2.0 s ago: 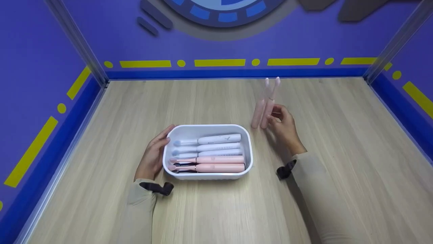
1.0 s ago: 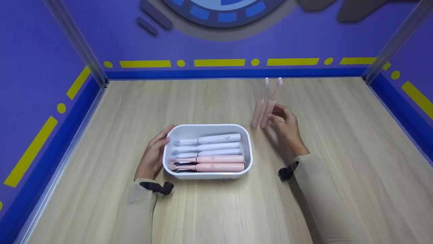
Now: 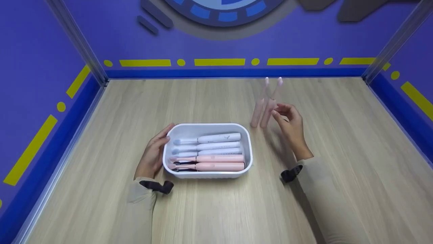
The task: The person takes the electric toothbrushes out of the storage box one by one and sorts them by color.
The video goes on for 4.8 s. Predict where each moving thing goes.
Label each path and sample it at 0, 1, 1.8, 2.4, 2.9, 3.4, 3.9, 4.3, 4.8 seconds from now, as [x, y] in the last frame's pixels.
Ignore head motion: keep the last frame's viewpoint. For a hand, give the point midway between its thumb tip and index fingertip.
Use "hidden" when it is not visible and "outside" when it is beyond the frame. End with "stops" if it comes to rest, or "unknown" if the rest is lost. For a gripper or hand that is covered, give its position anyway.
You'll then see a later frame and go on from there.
right hand: [277, 112] [259, 117] [243, 124] [234, 135] [229, 143] [225, 148] [224, 153] [223, 156] [223, 160]

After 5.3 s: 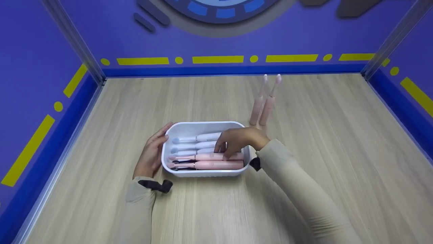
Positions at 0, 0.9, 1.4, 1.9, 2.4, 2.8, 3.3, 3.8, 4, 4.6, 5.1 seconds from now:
pink electric toothbrush: [206, 157] [207, 157] [207, 156] [207, 156] [208, 156] [209, 154] [208, 151] [209, 149] [210, 149] [210, 146] [211, 142]
right hand: [224, 159] [224, 160] [225, 158] [225, 159] [227, 157] [227, 157] [226, 155] [228, 154] [228, 154] [227, 151] [228, 148]

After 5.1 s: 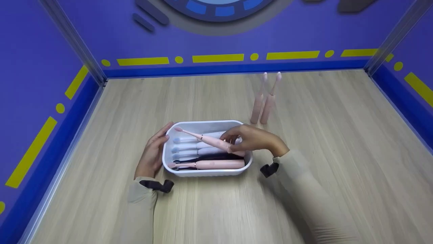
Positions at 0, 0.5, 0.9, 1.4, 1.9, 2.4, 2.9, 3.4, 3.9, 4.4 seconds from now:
pink electric toothbrush: [212, 141] [214, 133] [218, 128] [227, 121] [236, 113] [247, 107] [260, 102] [270, 100] [279, 101] [282, 99]
right hand: [229, 148] [229, 144] [231, 140] [236, 135] [243, 127] [252, 121] [262, 115] [269, 114] [276, 113] [278, 112]

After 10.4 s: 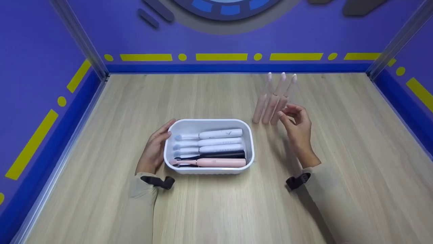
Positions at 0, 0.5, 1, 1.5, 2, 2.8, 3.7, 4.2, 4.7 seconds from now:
right hand: [285, 113] [273, 114] [257, 118] [241, 126] [230, 138] [222, 153] [223, 164] stops

